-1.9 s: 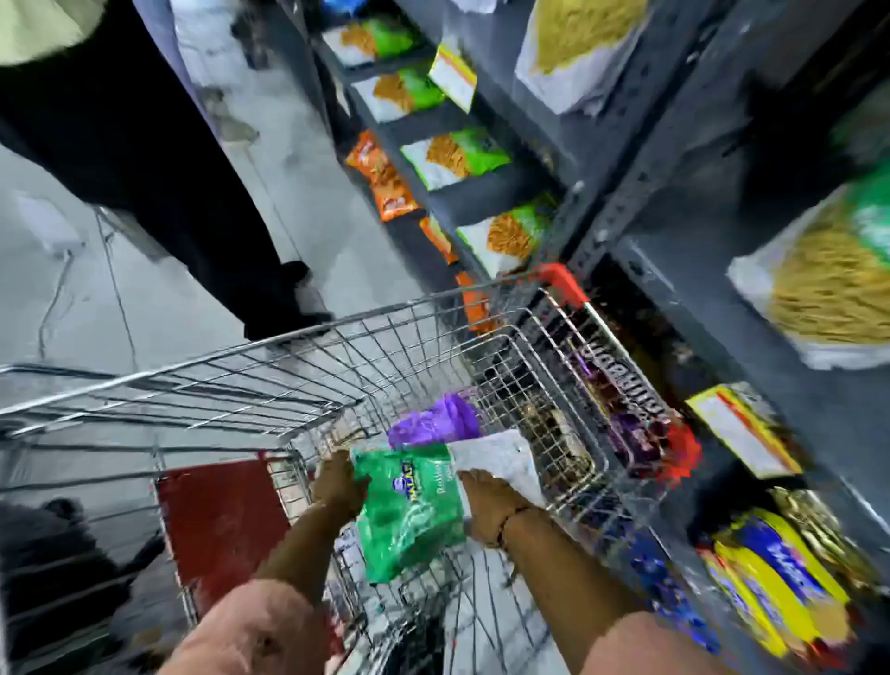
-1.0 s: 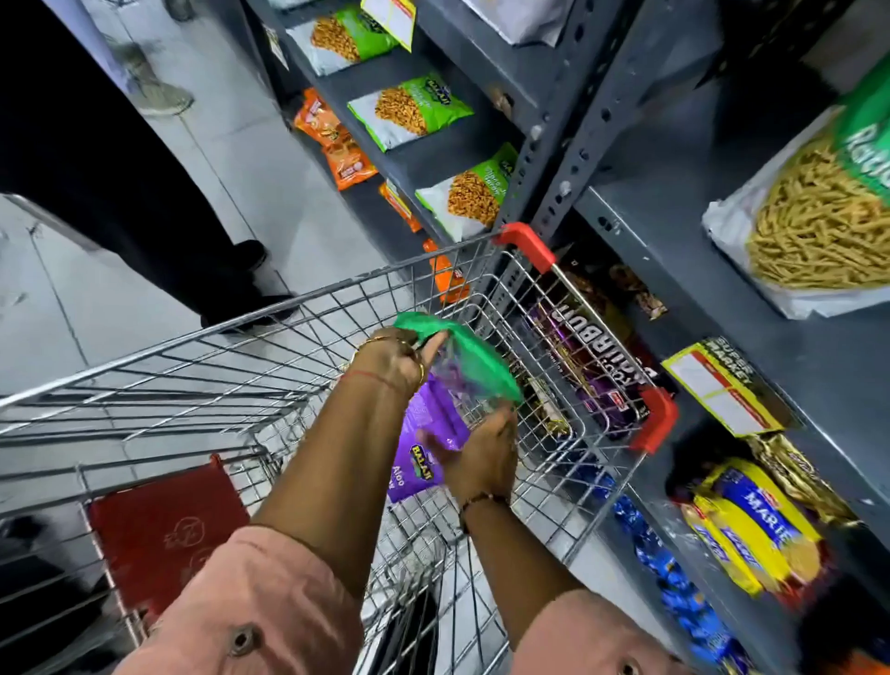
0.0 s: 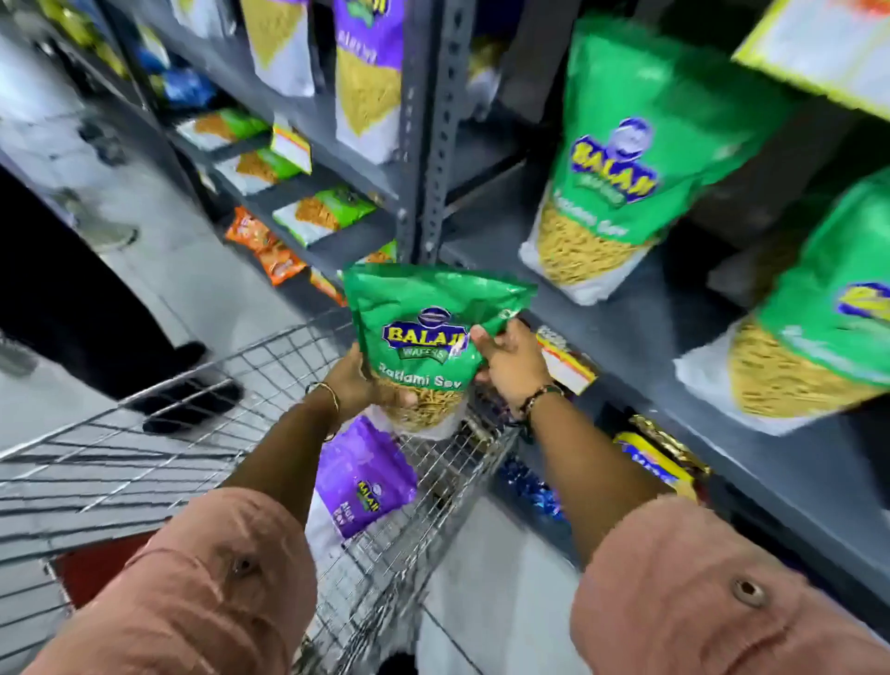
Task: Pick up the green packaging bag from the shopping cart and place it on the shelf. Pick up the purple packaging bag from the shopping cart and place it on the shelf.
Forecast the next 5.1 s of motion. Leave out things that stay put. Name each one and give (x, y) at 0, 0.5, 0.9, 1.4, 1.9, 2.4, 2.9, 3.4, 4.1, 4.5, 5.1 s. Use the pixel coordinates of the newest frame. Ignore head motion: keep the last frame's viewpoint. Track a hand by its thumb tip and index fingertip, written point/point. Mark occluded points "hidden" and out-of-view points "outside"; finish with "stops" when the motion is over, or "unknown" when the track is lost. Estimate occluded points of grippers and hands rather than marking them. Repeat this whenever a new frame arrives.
green Balaji Ratlami Sev bag: (428, 348) outside hidden hidden hidden hidden hidden hidden hidden hidden hidden
purple Balaji Aloo Sev bag: (353, 487) (353, 487) (353, 487) (353, 487) (353, 487) (353, 487) (353, 487) (353, 487) (353, 487) (326, 491) (306, 489)
left hand: (411, 410)/(402, 357) outside unknown
right hand: (470, 327)/(479, 338) outside unknown

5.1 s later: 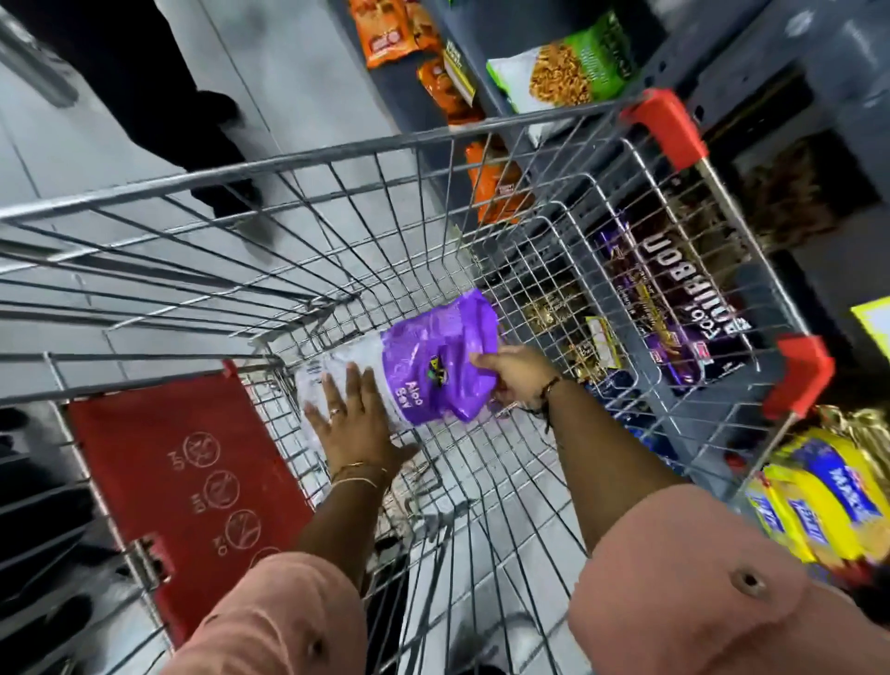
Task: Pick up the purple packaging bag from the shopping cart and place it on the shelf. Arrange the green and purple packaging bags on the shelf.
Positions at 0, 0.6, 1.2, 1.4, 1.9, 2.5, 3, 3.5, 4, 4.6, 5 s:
purple Balaji Aloo Sev bag: (403, 373) (463, 347) hidden hidden hidden hidden hidden hidden hidden hidden hidden
left hand: (426, 443)/(362, 363) (470, 416)/(448, 395) unknown
right hand: (473, 362)/(471, 370) (583, 316)/(588, 275) unknown

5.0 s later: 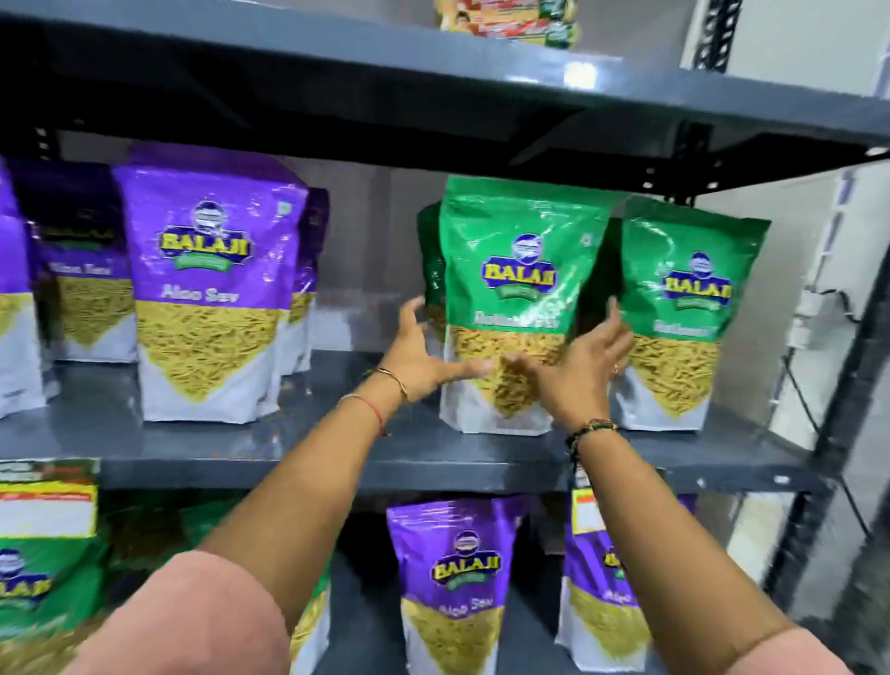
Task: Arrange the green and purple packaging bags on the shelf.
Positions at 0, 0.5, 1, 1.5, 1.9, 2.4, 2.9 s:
left hand: (486, 372)/(429, 303) (500, 399)/(458, 342) (499, 397)/(457, 344) (495, 400)/(455, 343) (491, 406)/(454, 346) (490, 402)/(439, 347) (474, 404)/(431, 346)
right hand: (503, 352)/(605, 307) (499, 388)/(528, 357) (615, 376)/(733, 332) (618, 380)/(737, 333) (616, 396)/(727, 344) (614, 389)/(735, 356) (492, 379)/(553, 318)

